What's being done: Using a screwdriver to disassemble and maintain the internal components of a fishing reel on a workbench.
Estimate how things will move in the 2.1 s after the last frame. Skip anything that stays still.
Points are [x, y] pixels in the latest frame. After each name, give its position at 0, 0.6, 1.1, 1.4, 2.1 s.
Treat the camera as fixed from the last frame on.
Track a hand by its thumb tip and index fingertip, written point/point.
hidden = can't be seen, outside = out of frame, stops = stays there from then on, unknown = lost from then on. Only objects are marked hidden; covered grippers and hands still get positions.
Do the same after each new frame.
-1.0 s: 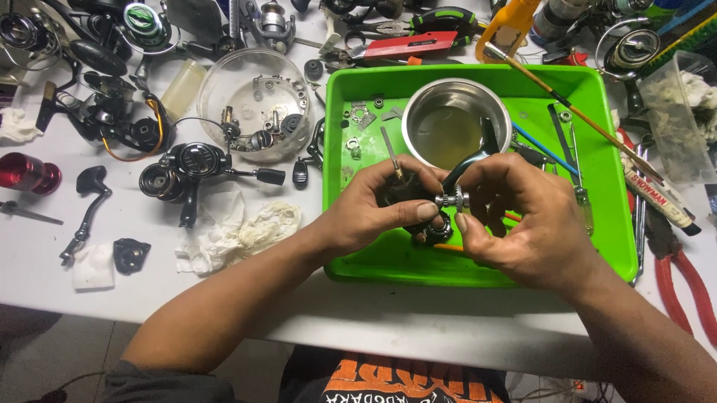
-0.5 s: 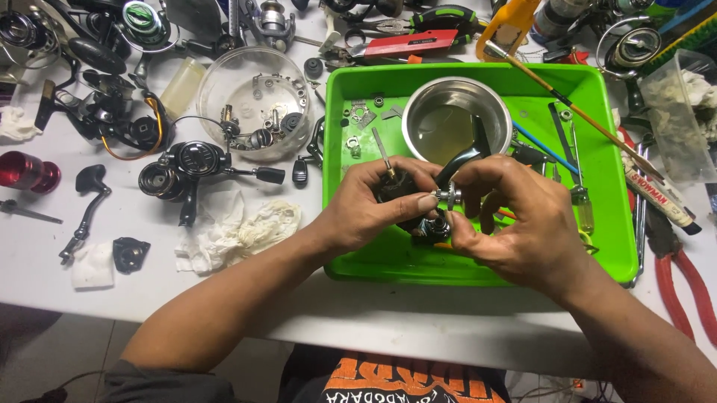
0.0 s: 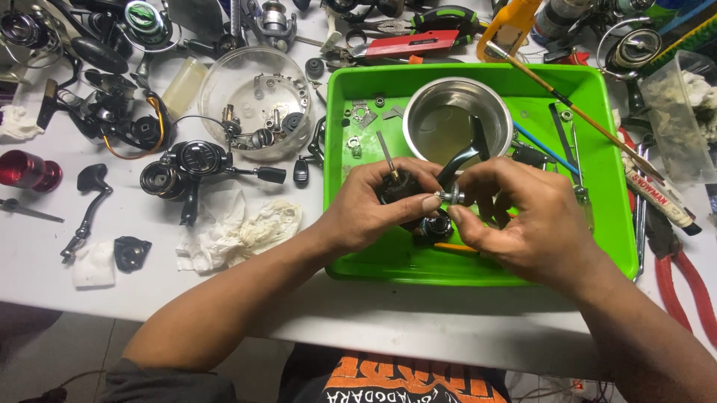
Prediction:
silver drive gear with shaft: [453, 197] [449, 194] [447, 194] [492, 182] [514, 157]
left hand: [435, 203]/[437, 193] [431, 197]/[431, 194] [428, 193]/[430, 192] [408, 174]/[440, 174] [409, 174]/[438, 188]
right hand: [455, 212]/[461, 192] [450, 221]/[455, 190] [444, 216]/[458, 181] [483, 202]/[506, 166] [507, 172]/[522, 145]

